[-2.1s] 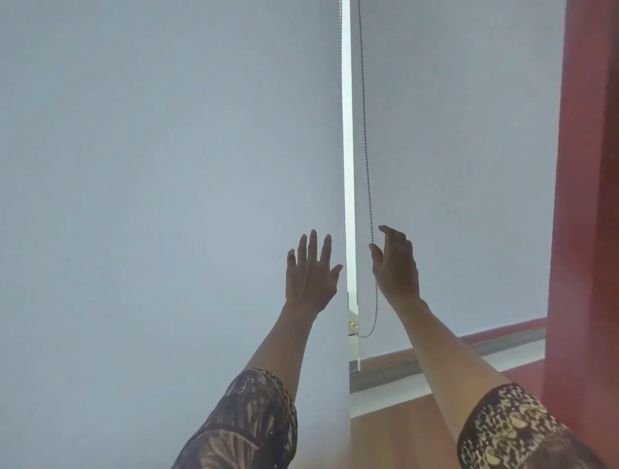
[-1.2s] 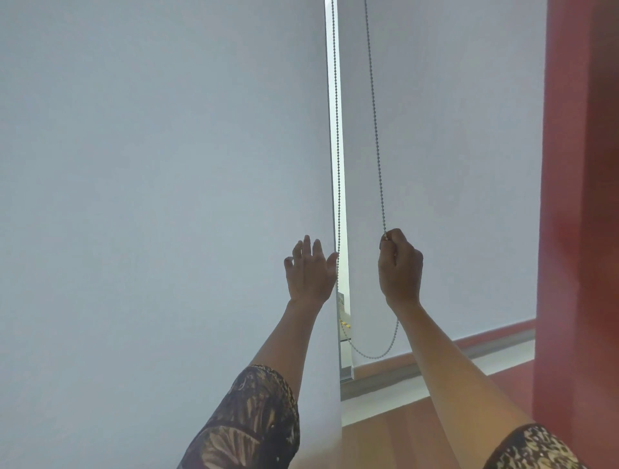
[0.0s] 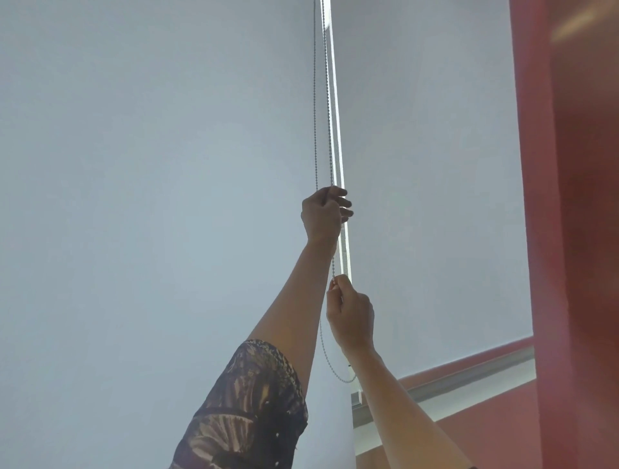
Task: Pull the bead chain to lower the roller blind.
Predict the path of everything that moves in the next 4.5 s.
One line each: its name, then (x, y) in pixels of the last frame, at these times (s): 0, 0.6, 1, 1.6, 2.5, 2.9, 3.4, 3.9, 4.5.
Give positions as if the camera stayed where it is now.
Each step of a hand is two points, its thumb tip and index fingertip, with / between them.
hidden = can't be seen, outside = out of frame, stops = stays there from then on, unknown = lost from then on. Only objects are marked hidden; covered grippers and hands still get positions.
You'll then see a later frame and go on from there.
bead chain loop: (329, 179) (320, 167) (326, 179) (343, 188) (334, 193) (326, 195) (320, 207) (316, 201) (332, 204)
wide grey roller blind: (166, 232) (166, 232) (166, 232) (137, 231) (166, 233) (172, 233) (171, 240) (161, 257) (142, 258)
left hand: (332, 203)/(346, 198) (314, 220)/(334, 208) (323, 230)/(339, 224) (342, 266)/(354, 262) (337, 171)/(341, 172) (328, 173)/(332, 175) (321, 178)/(331, 173) (309, 210)/(322, 202) (328, 256)/(339, 257)
right hand: (338, 289)/(332, 293) (344, 157)/(334, 167) (330, 154)/(312, 150) (345, 218)/(333, 226) (339, 282)/(330, 295) (331, 329)/(324, 339) (326, 355)/(320, 369) (328, 348)/(322, 350) (332, 154)/(324, 165)

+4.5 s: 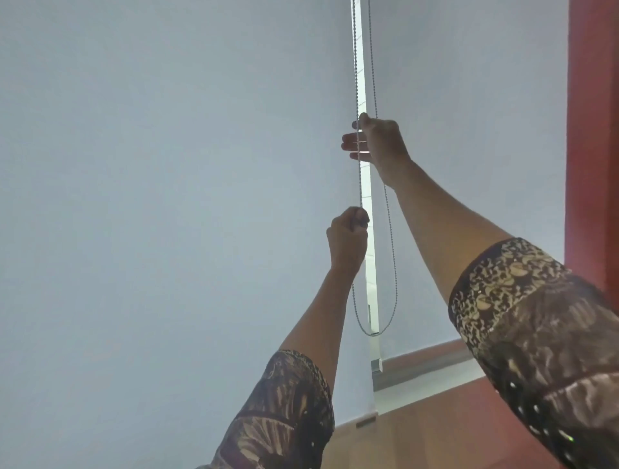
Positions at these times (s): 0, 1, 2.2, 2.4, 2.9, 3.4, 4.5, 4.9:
bead chain loop: (360, 174) (352, 162) (350, 169) (340, 169) (357, 178) (360, 166) (357, 183) (369, 158)
wide grey roller blind: (181, 227) (172, 199) (193, 192) (188, 189) (183, 180) (164, 160) (183, 127) (199, 101)
left hand: (355, 228)/(366, 230) (335, 234)/(346, 224) (347, 197)/(361, 191) (335, 207)/(349, 199) (355, 248)/(364, 251) (353, 293)/(367, 301) (358, 145)/(372, 145) (364, 190)/(381, 181)
right hand: (361, 120)/(352, 133) (354, 189)/(343, 198) (348, 289)/(339, 300) (353, 265)/(342, 262) (351, 120)/(342, 130) (361, 183)/(348, 188) (359, 274)/(351, 288) (371, 293)/(360, 303)

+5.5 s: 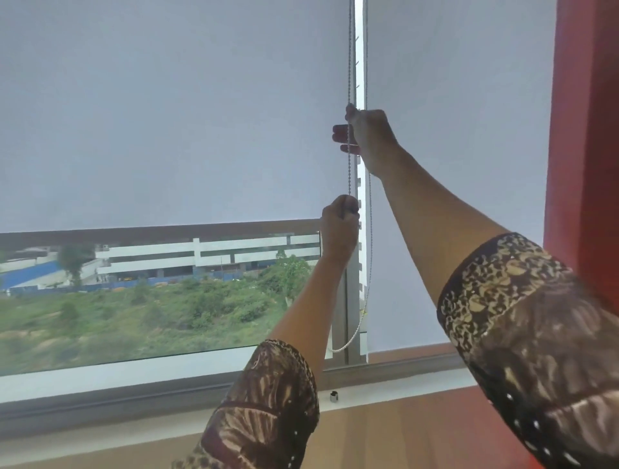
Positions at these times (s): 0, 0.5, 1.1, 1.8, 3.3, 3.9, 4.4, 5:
bead chain loop: (350, 174) (359, 182) (350, 155) (344, 174) (333, 184) (334, 179) (336, 182) (341, 185)
wide grey roller blind: (176, 121) (169, 107) (157, 68) (196, 69) (185, 61) (170, 31) (157, 22) (160, 16)
left hand: (346, 224)/(356, 220) (351, 260)/(358, 271) (338, 162)/(346, 164) (350, 150)/(359, 153) (327, 184)/(343, 172) (325, 257)/(339, 246) (330, 264)/(343, 254) (334, 286)/(345, 281)
right hand: (349, 111)/(342, 123) (353, 137)/(338, 144) (350, 190)/(342, 199) (341, 253)/(336, 266) (335, 320)/(329, 330) (346, 201)/(334, 206) (345, 145)/(332, 148) (341, 140)/(336, 141)

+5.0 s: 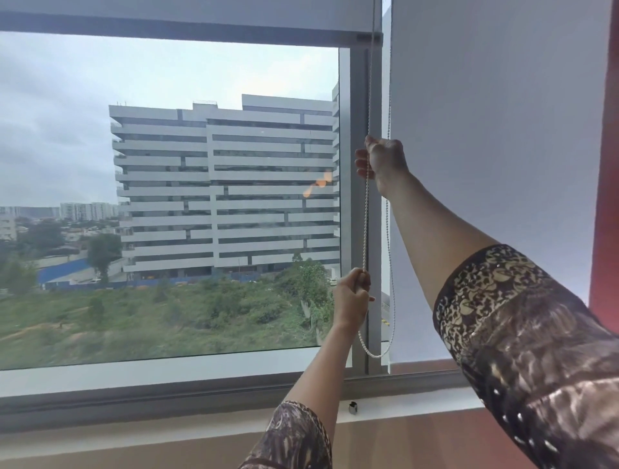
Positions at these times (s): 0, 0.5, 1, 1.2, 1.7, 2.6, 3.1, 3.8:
bead chain loop: (368, 189) (370, 189) (371, 188) (368, 183) (366, 161) (357, 141) (363, 143) (363, 147)
wide grey roller blind: (192, 19) (200, 2) hidden hidden hidden outside outside outside
left hand: (358, 293)/(371, 288) (359, 331)/(370, 332) (361, 342)/(366, 339) (353, 288)/(358, 284) (369, 164)/(381, 168) (351, 172)/(367, 158) (354, 208)/(365, 197) (353, 281)/(361, 290)
right hand: (369, 142)/(363, 143) (371, 151)/(358, 155) (371, 203)/(361, 213) (369, 213)/(359, 223) (363, 246)/(355, 257) (343, 307)/(343, 322) (369, 194)/(355, 190) (359, 167)/(347, 175)

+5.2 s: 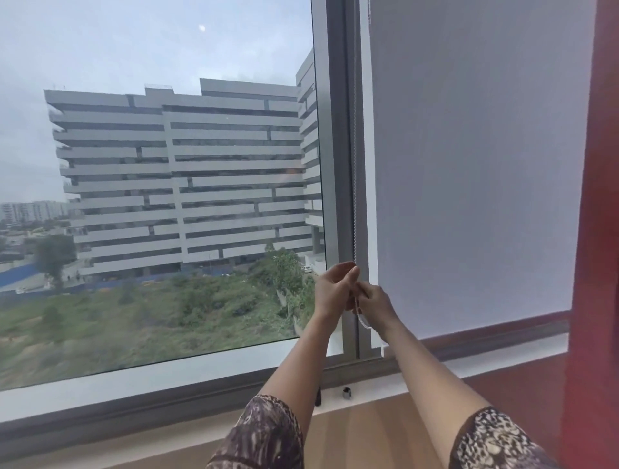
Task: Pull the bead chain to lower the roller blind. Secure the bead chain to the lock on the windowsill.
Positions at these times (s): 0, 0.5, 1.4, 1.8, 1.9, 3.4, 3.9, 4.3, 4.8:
bead chain loop: (354, 174) (338, 192) (328, 237) (327, 250) (328, 254) (335, 251) stops
small silver and black chain clip: (346, 393) (346, 393) (346, 393) (346, 393) (346, 388) (333, 316) (336, 317) (331, 319) (329, 318)
left hand: (356, 275)/(355, 271) (339, 315)/(339, 315) (327, 324)/(329, 325) (327, 322)/(328, 321) (326, 322)/(327, 320) (333, 334)/(334, 334) (333, 338)/(334, 340) (330, 337)/(330, 339) (330, 336)/(329, 338)
right hand: (353, 288)/(345, 300) (333, 322)/(328, 336) (336, 328)/(332, 326) (345, 380)/(342, 376) (348, 388)/(342, 381) (331, 322)/(333, 310) (336, 322)/(330, 314) (329, 323)/(326, 314) (327, 323)/(338, 312)

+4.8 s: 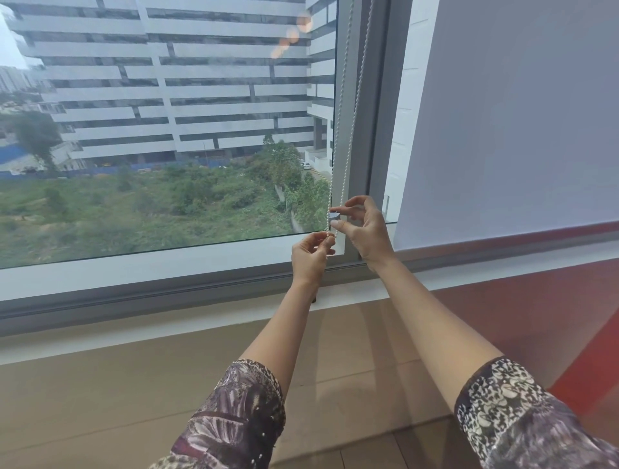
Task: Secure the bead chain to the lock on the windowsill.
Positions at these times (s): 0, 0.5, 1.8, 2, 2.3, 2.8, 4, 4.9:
bead chain loop: (348, 121) (349, 122) (349, 123) (351, 121) (343, 123) (346, 125) (343, 137) (349, 133)
small silver and black chain clip: (335, 216) (339, 217) (333, 227) (333, 227) (331, 230) (335, 230) (333, 225) (339, 227)
black cylindrical chain lock body: (314, 297) (314, 297) (314, 297) (314, 297) (314, 297) (314, 297) (311, 288) (331, 242)
left hand: (333, 237)/(332, 239) (333, 236)/(332, 237) (337, 234)/(332, 230) (337, 232)/(332, 229) (333, 235)/(329, 232) (333, 237)/(334, 232) (320, 296)/(307, 287) (337, 249)/(335, 240)
right hand: (331, 222)/(346, 208) (336, 223)/(351, 212) (335, 232)/(343, 214) (335, 235)/(340, 216) (340, 228)/(344, 214) (334, 234)/(333, 226) (331, 232)/(330, 226) (339, 233)/(336, 224)

